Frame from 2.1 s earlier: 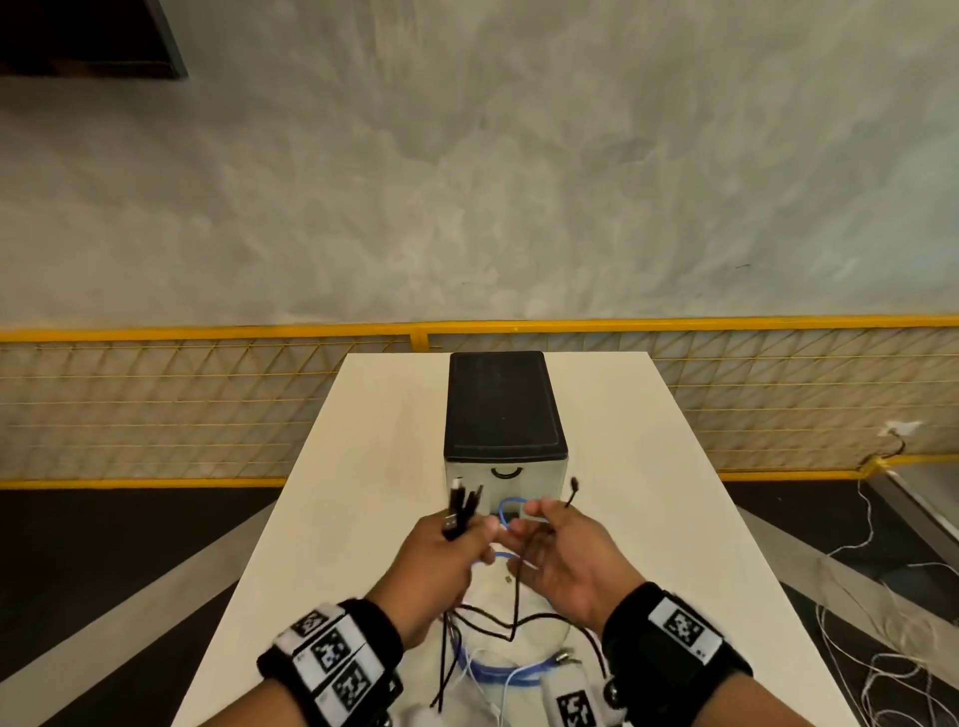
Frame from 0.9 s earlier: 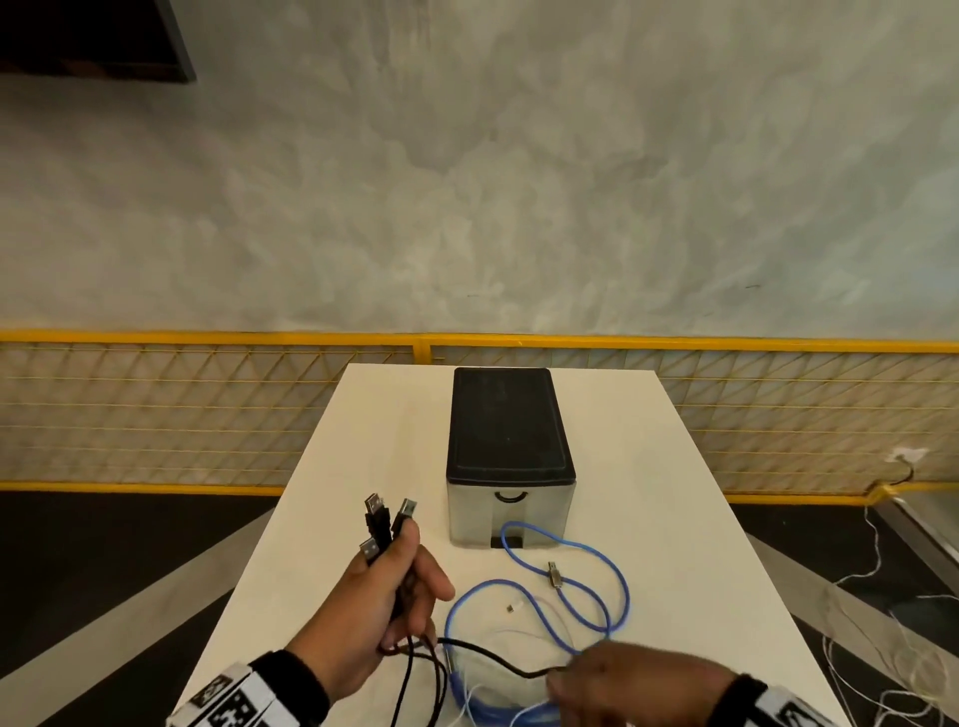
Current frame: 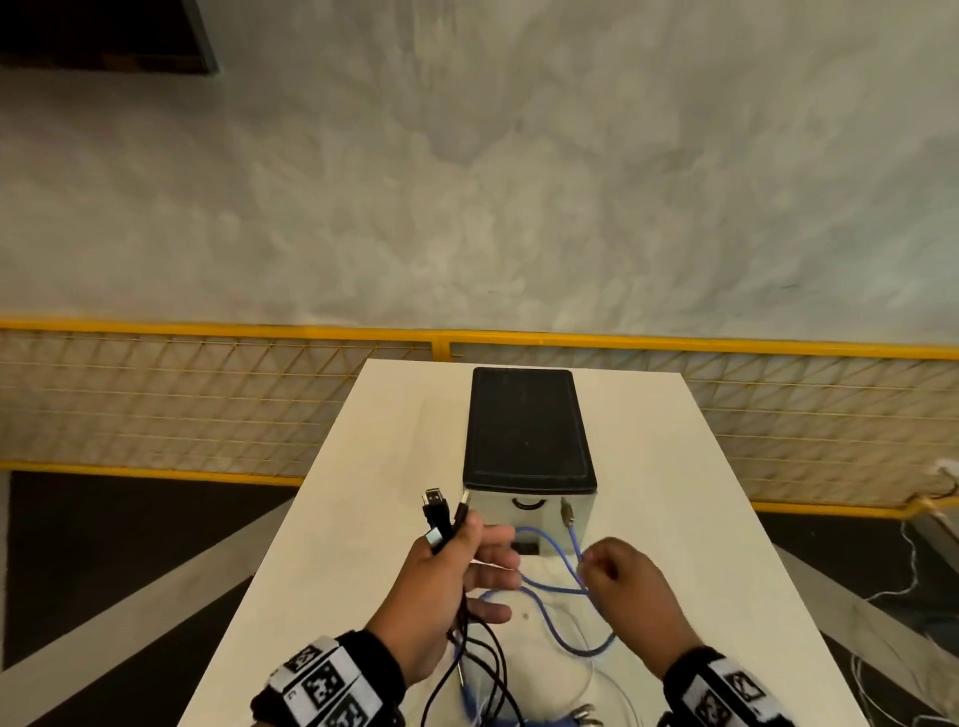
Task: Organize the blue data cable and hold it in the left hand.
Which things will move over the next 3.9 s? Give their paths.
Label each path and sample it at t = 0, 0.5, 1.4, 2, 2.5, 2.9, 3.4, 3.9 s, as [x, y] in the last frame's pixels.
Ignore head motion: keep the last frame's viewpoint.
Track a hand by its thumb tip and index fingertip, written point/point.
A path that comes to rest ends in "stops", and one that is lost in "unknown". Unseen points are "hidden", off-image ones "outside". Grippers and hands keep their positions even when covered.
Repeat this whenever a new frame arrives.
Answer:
bunch of black cables: [462, 615] [525, 628] [488, 636] [451, 673] outside outside [504, 696] outside
blue data cable: [557, 630] [584, 690] [548, 552] [538, 659] [568, 626] outside [557, 668] [545, 582]
left hand: [477, 512]/[516, 536] [550, 495]/[586, 515] [519, 519]/[538, 591] [496, 569]/[508, 596] [538, 685]/[537, 682] [492, 651]/[490, 648] [591, 568]/[594, 557] [504, 680]/[479, 671]
right hand: [585, 569]/[587, 580] [548, 570]/[541, 575] [548, 565]/[548, 591] [587, 541]/[580, 549] [595, 527]/[586, 541] [602, 519]/[594, 529] [575, 472]/[535, 489] [614, 429]/[596, 446]

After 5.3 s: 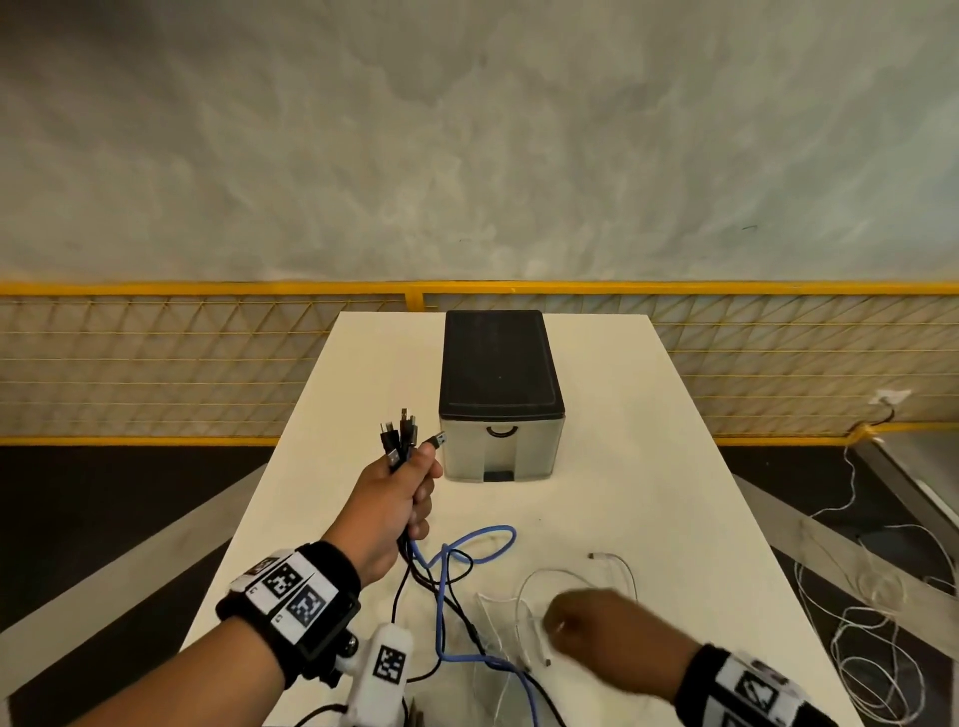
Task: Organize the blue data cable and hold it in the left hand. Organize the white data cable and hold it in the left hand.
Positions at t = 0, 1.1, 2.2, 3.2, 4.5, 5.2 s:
bunch of black cables: [412, 567] [449, 554] [493, 518] [472, 558] [433, 595] [446, 567]
blue data cable: [445, 585] [476, 551] [520, 525] [507, 559] [501, 596] [506, 588]
white data cable: [551, 573] [596, 459] [542, 451] [545, 472] [567, 443] [534, 562]
left hand: [427, 446]/[435, 473] [463, 435]/[473, 463] [508, 420]/[539, 434] [497, 450]/[509, 470] [465, 501]/[439, 495] [484, 465]/[471, 454]
right hand: [547, 621]/[541, 626] [628, 417]/[628, 419] [544, 470]/[539, 482] [553, 456]/[532, 454] [657, 386]/[647, 370] [572, 475]/[548, 469]

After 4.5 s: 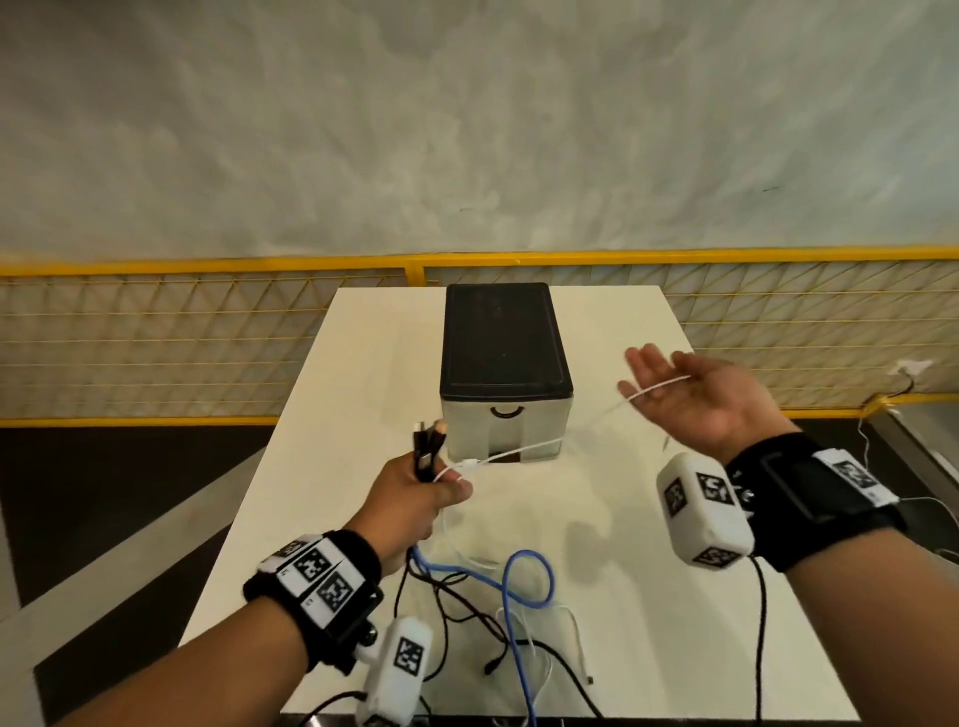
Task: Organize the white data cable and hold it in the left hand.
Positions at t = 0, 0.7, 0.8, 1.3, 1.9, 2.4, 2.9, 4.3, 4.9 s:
bunch of black cables: [435, 588] [448, 560] [458, 577] [457, 585] [424, 567] [447, 531] [447, 527] [459, 541] [456, 535]
blue data cable: [506, 588] [511, 582] [522, 596] [525, 604] [505, 603] [503, 568] [500, 561] [504, 586] [501, 577]
white data cable: [577, 427] [542, 558] [580, 497] [584, 450] [418, 523] [618, 557] [589, 582] [590, 593] [626, 502]
white data cable: [566, 618] [566, 618] [566, 618] [566, 618] [566, 618] [566, 618] [566, 618] [566, 618] [552, 635]
left hand: [467, 488]/[440, 483] [487, 452]/[472, 441] [530, 474]/[523, 471] [522, 495]/[506, 498] [448, 493]/[468, 450] [485, 430]/[493, 422] [475, 420]/[486, 411] [472, 410]/[490, 428] [475, 415]/[491, 435]
right hand: [674, 364]/[664, 347] [582, 462]/[556, 455] [569, 451]/[544, 443] [577, 411]/[552, 409] [671, 665]/[647, 692] [566, 651]/[553, 622] [560, 674]/[574, 670] [636, 526]/[624, 525] [561, 640]/[568, 646]

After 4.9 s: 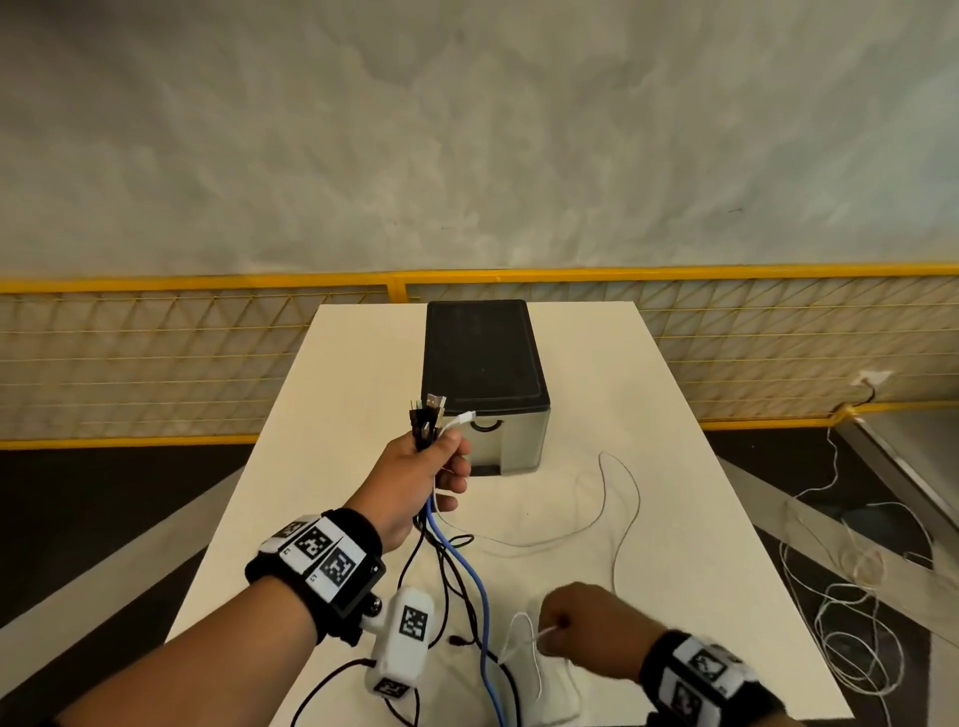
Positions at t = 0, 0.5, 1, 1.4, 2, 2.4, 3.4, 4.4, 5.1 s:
bunch of black cables: [436, 547] [436, 562] [438, 561] [452, 554] [443, 541] [437, 532] [449, 510] [441, 594] [438, 605]
blue data cable: [479, 588] [478, 585] [476, 584] [470, 573] [462, 553] [454, 538] [415, 617] [380, 684] [428, 637]
white data cable: [599, 510] [628, 485] [628, 491] [633, 481] [592, 462] [563, 461] [559, 547] [572, 586] [535, 605]
white data cable: [524, 637] [500, 575] [496, 477] [471, 461] [440, 493] [443, 550] [564, 505] [586, 553] [488, 529]
left hand: [453, 428]/[470, 448] [470, 453]/[490, 474] [463, 457]/[487, 457] [474, 452]/[497, 448] [455, 428]/[464, 430] [449, 416]/[452, 431] [481, 522]/[472, 523] [478, 643]/[463, 619] [519, 513]/[502, 487]
right hand: [540, 649]/[547, 655] [534, 543]/[518, 519] [510, 496]/[519, 514] [483, 486]/[496, 522] [458, 526]/[500, 529] [488, 533]/[501, 533] [591, 491]/[611, 481] [607, 470]/[593, 446] [532, 497]/[515, 475]

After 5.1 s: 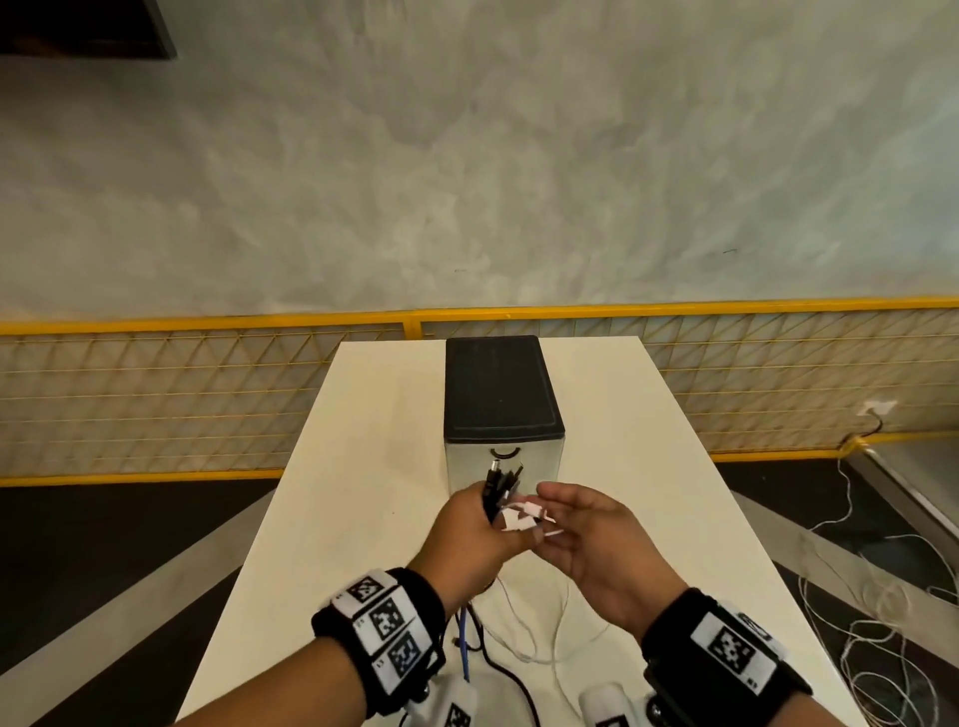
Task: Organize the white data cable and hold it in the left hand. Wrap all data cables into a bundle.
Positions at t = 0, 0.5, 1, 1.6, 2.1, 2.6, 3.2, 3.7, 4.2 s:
bunch of black cables: [472, 615] [485, 595] [442, 601] [473, 468] [432, 442] [461, 415] [429, 433] [394, 451] [395, 538]
blue data cable: [463, 645] [434, 688] [423, 637] [485, 471] [446, 458] [483, 430] [443, 429] [406, 450] [411, 531]
white data cable: [562, 615] [572, 616] [551, 592] hidden hidden hidden hidden hidden hidden
white data cable: [532, 522] [598, 531] [472, 687] [493, 464] [449, 445] [482, 412] hidden hidden hidden
left hand: [544, 528]/[527, 505] [517, 623]/[505, 618] [477, 525]/[475, 537] [517, 353]/[531, 424] [466, 337]/[520, 390] [465, 285]/[500, 252] [421, 315]/[484, 332] [402, 326]/[426, 301] [443, 398]/[497, 490]
right hand: [554, 515]/[537, 495] [635, 471]/[628, 439] [636, 607]/[610, 598] [454, 484]/[441, 458] [442, 495]/[409, 491] [497, 454]/[533, 469] [425, 481]/[433, 477] [376, 493]/[390, 503] [567, 630]/[570, 638]

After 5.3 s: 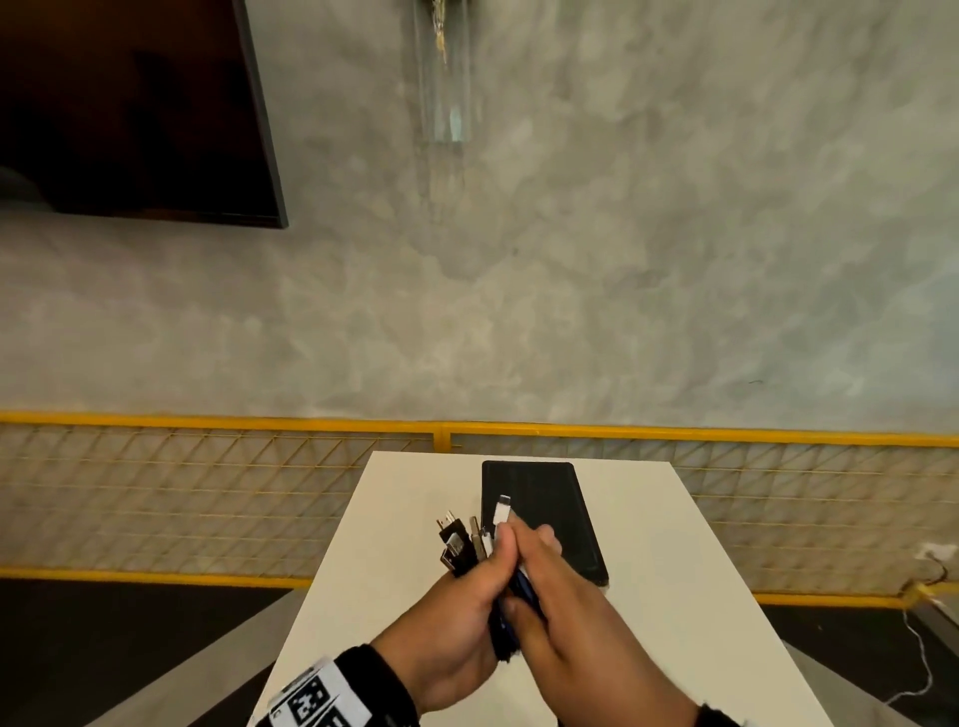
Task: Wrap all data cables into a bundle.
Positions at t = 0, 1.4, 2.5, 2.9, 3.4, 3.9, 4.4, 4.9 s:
bunch of black cables: [502, 630] [482, 622] [471, 582] [481, 574] [481, 576] [472, 617] [450, 645] [496, 661]
blue data cable: [524, 588] hidden [557, 577] [530, 579] [496, 581] [478, 613] [459, 641] outside
white data cable: hidden hidden [545, 561] [526, 566] [502, 571] [504, 626] [496, 698] [523, 634]
left hand: [515, 530]/[560, 537] [557, 669]/[561, 705] [530, 570]/[542, 553] [559, 581]/[568, 554] [495, 518]/[510, 504] [489, 511]/[521, 541] [520, 591]/[509, 632] [528, 687]/[519, 677]
right hand: [496, 598]/[485, 508] [541, 674]/[525, 673] [548, 619]/[525, 545] [521, 630]/[542, 508] [488, 650]/[486, 639] [483, 663]/[511, 687] [504, 717]/[544, 707] [543, 663]/[530, 658]

